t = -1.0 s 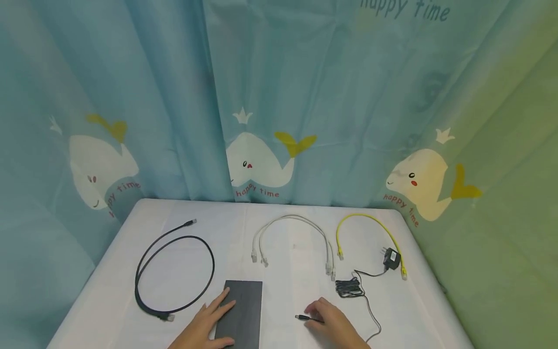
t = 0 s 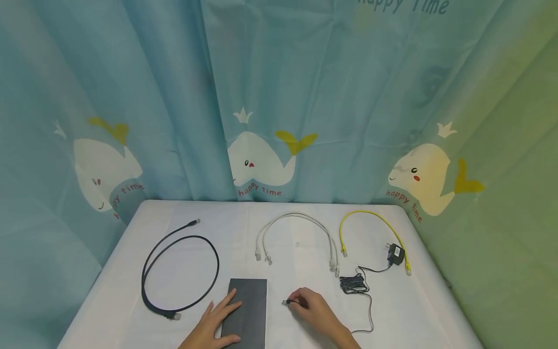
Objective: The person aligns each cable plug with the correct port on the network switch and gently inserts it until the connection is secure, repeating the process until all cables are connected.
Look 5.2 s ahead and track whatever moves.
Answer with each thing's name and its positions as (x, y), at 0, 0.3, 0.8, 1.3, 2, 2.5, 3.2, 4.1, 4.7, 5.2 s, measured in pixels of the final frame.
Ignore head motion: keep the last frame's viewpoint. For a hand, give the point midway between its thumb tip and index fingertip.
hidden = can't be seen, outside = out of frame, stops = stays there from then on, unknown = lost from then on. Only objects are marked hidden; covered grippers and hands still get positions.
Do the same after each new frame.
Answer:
right hand: (288, 304) (281, 299) (274, 291) (271, 287) stops

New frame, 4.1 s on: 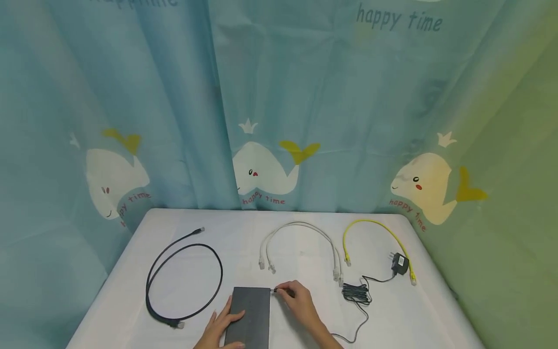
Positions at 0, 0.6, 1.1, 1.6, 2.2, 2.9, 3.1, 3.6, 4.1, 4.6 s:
right hand: (277, 291) (276, 294) (276, 294) (274, 293) (271, 287) (269, 289) (268, 289) (267, 288) (266, 288) (280, 279)

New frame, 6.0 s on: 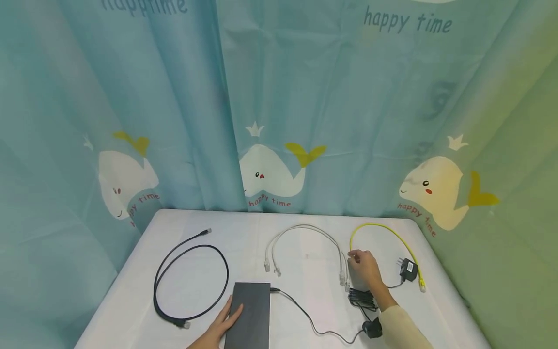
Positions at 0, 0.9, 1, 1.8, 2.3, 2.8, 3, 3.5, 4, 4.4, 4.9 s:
yellow ethernet cable: (385, 227) (387, 228) (387, 229) (386, 238) (381, 235) (384, 230) (380, 239) (376, 269) (382, 251) (373, 261) (373, 273)
right hand: (351, 258) (362, 243) (362, 239) (372, 238) (396, 238) (443, 238) (450, 238) (419, 244) (365, 262) (332, 281) (311, 300)

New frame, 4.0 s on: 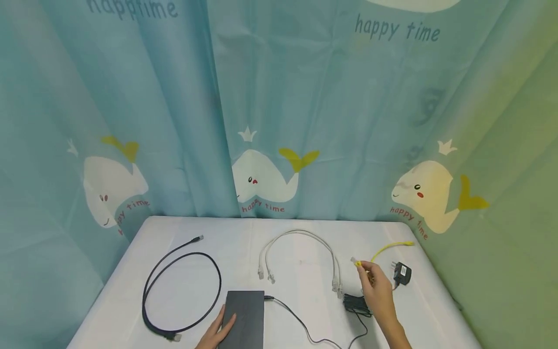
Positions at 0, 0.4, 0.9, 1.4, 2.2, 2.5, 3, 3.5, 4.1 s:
yellow ethernet cable: (377, 255) (368, 266) (368, 279) (368, 283) (368, 291) stops
right hand: (360, 267) (327, 287) (306, 307) (293, 319) (273, 328) (271, 326) (271, 327) (270, 333) (271, 335)

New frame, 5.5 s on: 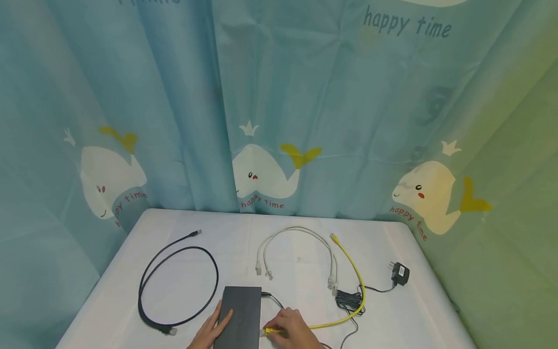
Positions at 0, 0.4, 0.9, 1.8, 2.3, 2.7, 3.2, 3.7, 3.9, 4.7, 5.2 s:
dark gray network switch: (238, 319) (238, 318) (238, 318) (238, 319) (238, 318) (238, 318) (239, 319) (240, 318) (242, 316) (246, 308) (247, 309)
left hand: (231, 328) (232, 328) (233, 329) (232, 329) (231, 327) (231, 328) (232, 329) (234, 327) (234, 325) (241, 317) (241, 315)
right hand: (265, 335) (266, 332) (265, 335) (266, 334) (265, 333) (265, 332) (265, 338) (266, 336) (267, 335) (273, 321) (272, 321)

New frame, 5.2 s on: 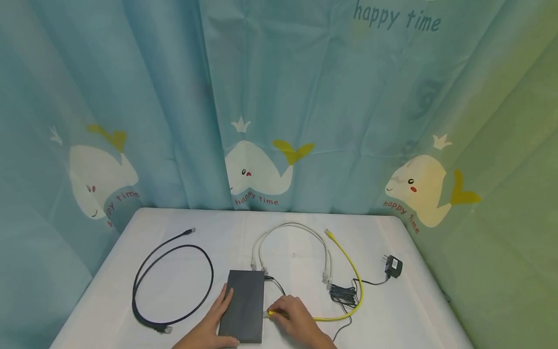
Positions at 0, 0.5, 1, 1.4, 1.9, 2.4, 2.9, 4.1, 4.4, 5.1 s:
right hand: (268, 317) (268, 321) (269, 328) (267, 328) (267, 328) (268, 332) (268, 335) (269, 329) (270, 320) (270, 320)

